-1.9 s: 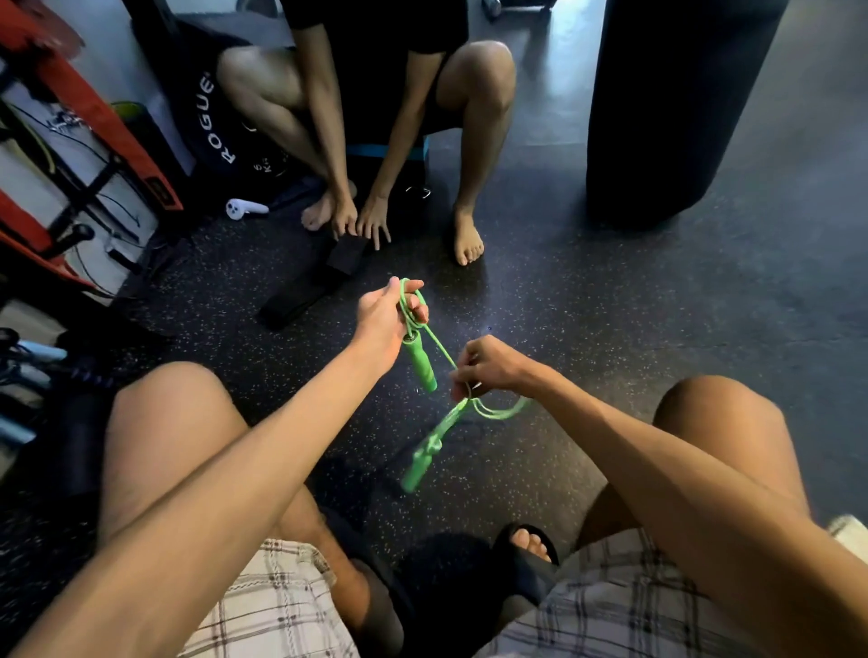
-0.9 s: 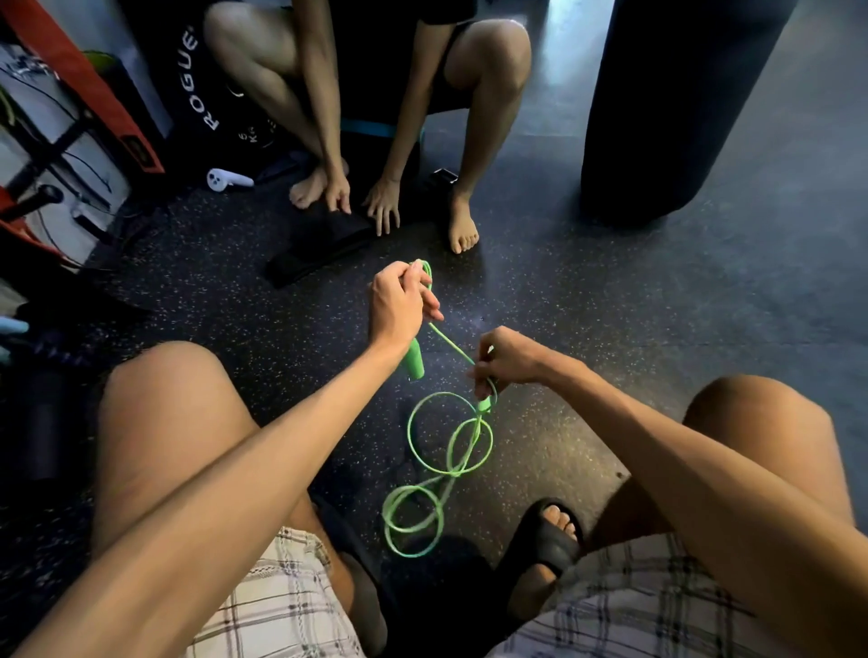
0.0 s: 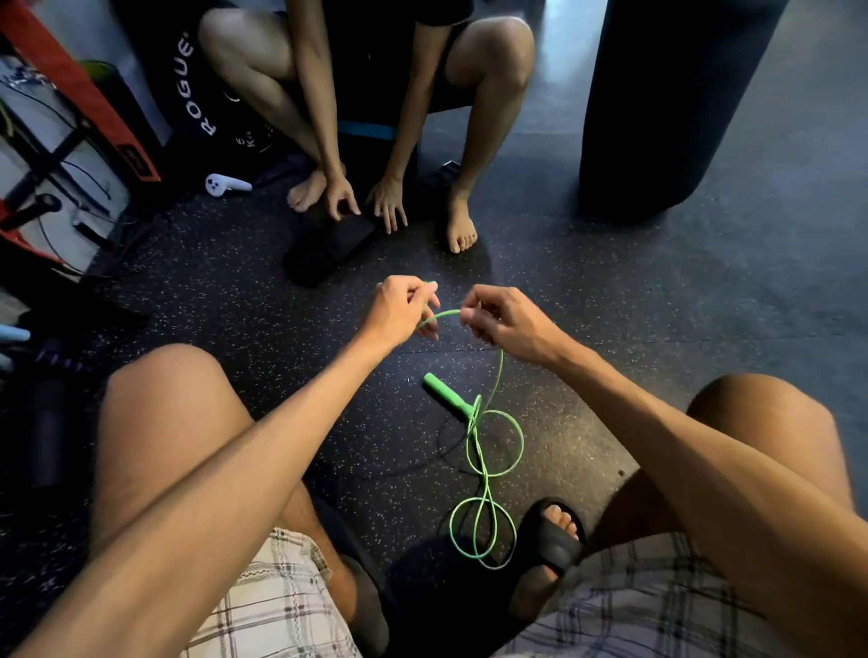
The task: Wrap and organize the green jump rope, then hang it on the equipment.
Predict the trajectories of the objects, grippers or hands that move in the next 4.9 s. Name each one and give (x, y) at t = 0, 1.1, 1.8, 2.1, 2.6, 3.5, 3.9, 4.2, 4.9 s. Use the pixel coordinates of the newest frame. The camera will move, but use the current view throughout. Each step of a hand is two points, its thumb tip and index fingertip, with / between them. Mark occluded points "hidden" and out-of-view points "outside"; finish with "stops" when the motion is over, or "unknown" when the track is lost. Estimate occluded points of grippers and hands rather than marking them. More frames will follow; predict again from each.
green jump rope: (477, 421) (465, 400) (450, 343) (452, 329) (424, 336) (438, 349) (428, 315) (401, 315) (427, 320)
left hand: (429, 284)/(433, 308) (387, 254)/(403, 264) (445, 284)/(444, 321) (436, 259)/(438, 287) (377, 242)/(396, 248) (454, 292)/(444, 327) (401, 242)/(411, 261) (358, 242)/(375, 244) (428, 295)/(434, 314)
right hand: (464, 310)/(469, 322) (454, 360)/(464, 363) (467, 281)/(468, 301) (469, 278)/(474, 305) (450, 373)/(466, 378) (467, 283)/(472, 309) (471, 298)/(471, 335) (454, 361)/(466, 369) (469, 292)/(464, 316)

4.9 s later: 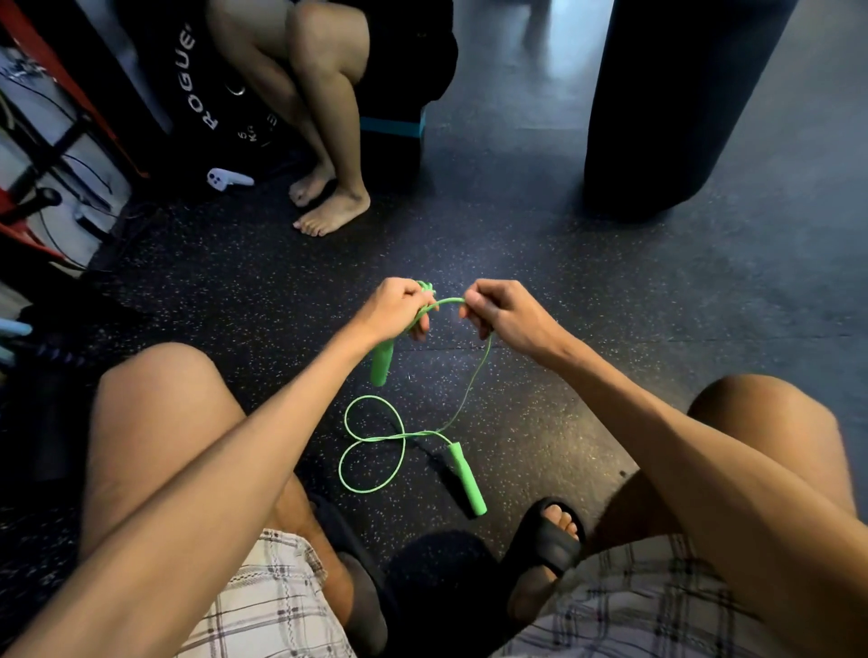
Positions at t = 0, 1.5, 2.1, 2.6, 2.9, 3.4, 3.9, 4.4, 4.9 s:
green jump rope: (427, 319) (431, 333) (448, 332) (408, 290) (379, 291) (417, 332) (433, 312) (391, 293) (398, 290)
left hand: (428, 293)/(435, 312) (417, 267)/(408, 289) (451, 278)/(443, 314) (371, 228)/(391, 233) (363, 235)/(373, 243) (438, 288)/(442, 315) (422, 248)/(431, 281) (356, 233)/(377, 245) (400, 262)/(397, 281)
right hand: (470, 291)/(465, 315) (452, 341)/(452, 360) (475, 277)/(476, 303) (458, 345)/(463, 349) (448, 358)/(454, 364) (476, 281)/(465, 304) (471, 291)/(476, 304) (450, 354)/(459, 362) (451, 318)/(455, 340)

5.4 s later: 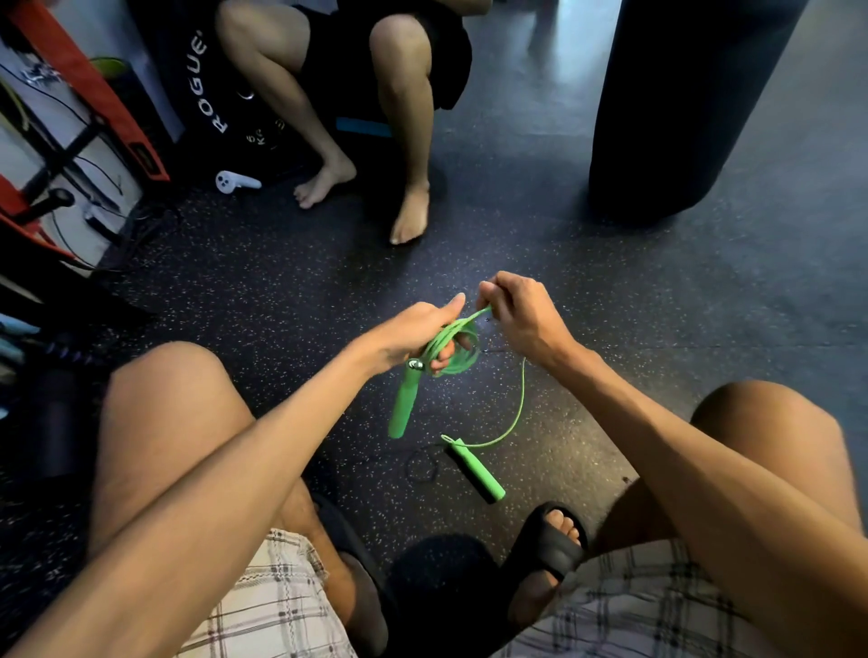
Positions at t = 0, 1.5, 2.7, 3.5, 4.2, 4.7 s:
green jump rope: (445, 355) (420, 282) (427, 286) (427, 299) (354, 294) (297, 294)
left hand: (467, 296)/(467, 346) (433, 280)/(421, 297) (391, 240)/(421, 247) (439, 311)/(429, 320) (325, 262)/(321, 263) (289, 304)/(284, 293)
right hand: (484, 283)/(486, 310) (453, 314)/(450, 338) (462, 333)/(471, 355) (444, 286)/(448, 321) (367, 275)/(369, 297) (309, 275)/(315, 293)

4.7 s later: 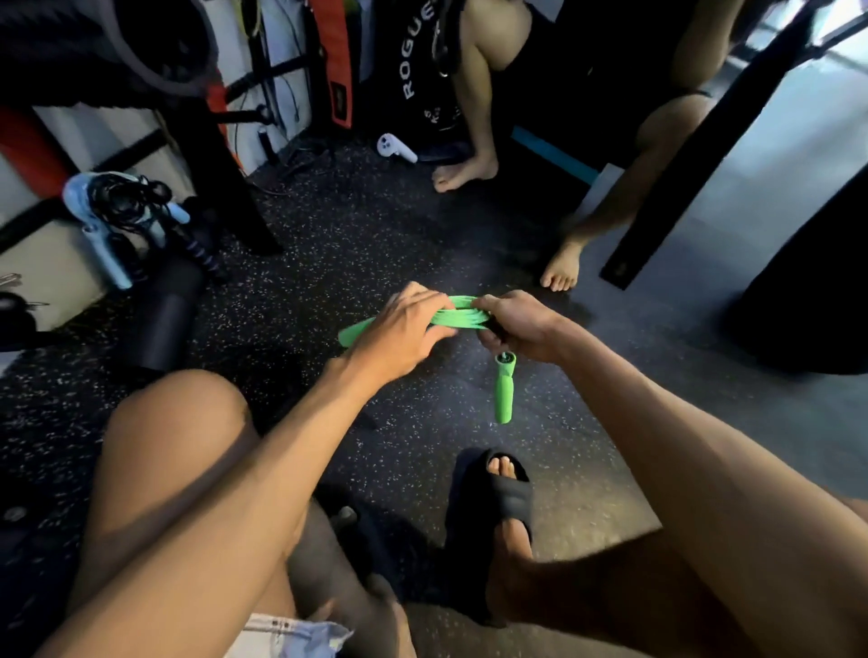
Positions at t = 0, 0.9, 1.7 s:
green jump rope: (458, 319) (299, 275) (169, 200)
left hand: (450, 328)/(448, 313) (285, 248)/(295, 265) (131, 189)/(131, 192)
right hand: (475, 302)/(476, 326) (292, 241)/(303, 261) (180, 178)/(180, 174)

